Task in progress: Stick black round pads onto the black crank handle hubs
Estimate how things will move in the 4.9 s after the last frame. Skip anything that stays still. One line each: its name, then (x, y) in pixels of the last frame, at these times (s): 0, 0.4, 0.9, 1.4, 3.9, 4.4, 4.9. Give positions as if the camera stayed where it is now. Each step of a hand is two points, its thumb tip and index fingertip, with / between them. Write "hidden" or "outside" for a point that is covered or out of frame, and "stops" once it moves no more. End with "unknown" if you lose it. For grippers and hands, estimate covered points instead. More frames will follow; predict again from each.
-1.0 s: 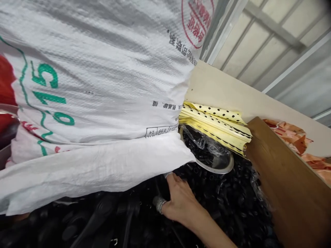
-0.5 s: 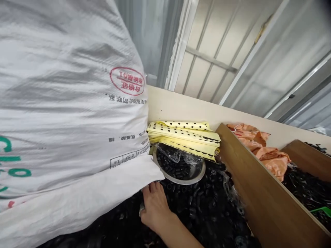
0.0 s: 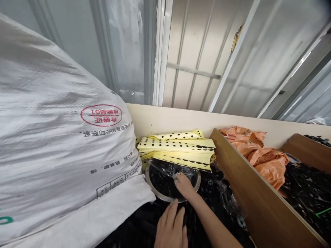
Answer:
stack of yellow pad sheets: (176, 149) (176, 149) (176, 149) (177, 150) (185, 159) stops
left hand: (178, 217)/(182, 202) (170, 176)/(168, 173) (169, 158)/(168, 155) (169, 169)/(169, 168) unknown
right hand: (171, 180)/(172, 176) (169, 165)/(169, 161) (169, 163)/(167, 158) (172, 182)/(170, 180) (175, 168)/(177, 163) (188, 167)/(189, 162) (183, 175)/(181, 170)

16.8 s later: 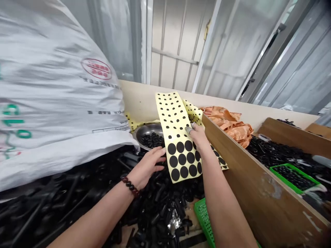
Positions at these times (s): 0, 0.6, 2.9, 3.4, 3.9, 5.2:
single yellow sheet of black pads: (177, 136) outside hidden hidden outside outside
left hand: (167, 145)/(168, 145) outside unknown
right hand: (185, 127)/(184, 127) (162, 237)/(166, 238) unknown

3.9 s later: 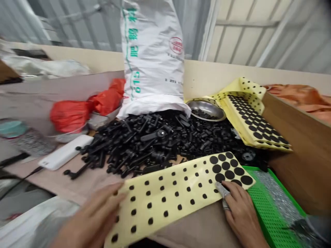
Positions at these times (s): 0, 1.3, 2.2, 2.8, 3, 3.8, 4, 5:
single yellow sheet of black pads: (176, 193) (166, 191) (173, 187) stops
left hand: (126, 210)/(143, 197) (198, 218)/(206, 207) (221, 199)/(218, 204) (224, 196)/(218, 201) (225, 166)/(222, 172) (218, 191)/(223, 195) (201, 215)/(210, 217) (202, 222)/(212, 219)
right hand: (233, 204)/(221, 197) (227, 211)/(220, 209) (234, 201)/(230, 185) (233, 214)/(222, 193) (237, 213)/(226, 198) (233, 207)/(226, 207) (224, 213)/(218, 214) (218, 218)/(221, 227)

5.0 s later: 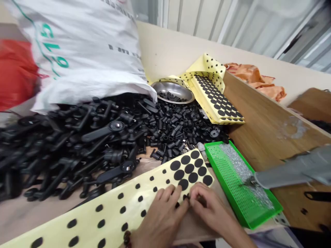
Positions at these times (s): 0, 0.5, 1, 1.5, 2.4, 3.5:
black round pad: (187, 198) (191, 200) (192, 197) (189, 185) (182, 186) (180, 187)
black crank handle: (115, 173) (126, 166) (129, 163) (162, 174) (172, 187) (170, 187)
left hand: (179, 210)/(189, 202) (131, 172)/(131, 157) (133, 164)/(137, 154) (165, 177)/(169, 166) (166, 193)/(182, 180) (178, 185)/(180, 182)
right hand: (194, 200)/(196, 207) (195, 195)/(201, 200) (196, 192)/(201, 198) (197, 183)/(200, 189) (190, 185)/(193, 190) (193, 178)/(189, 176)

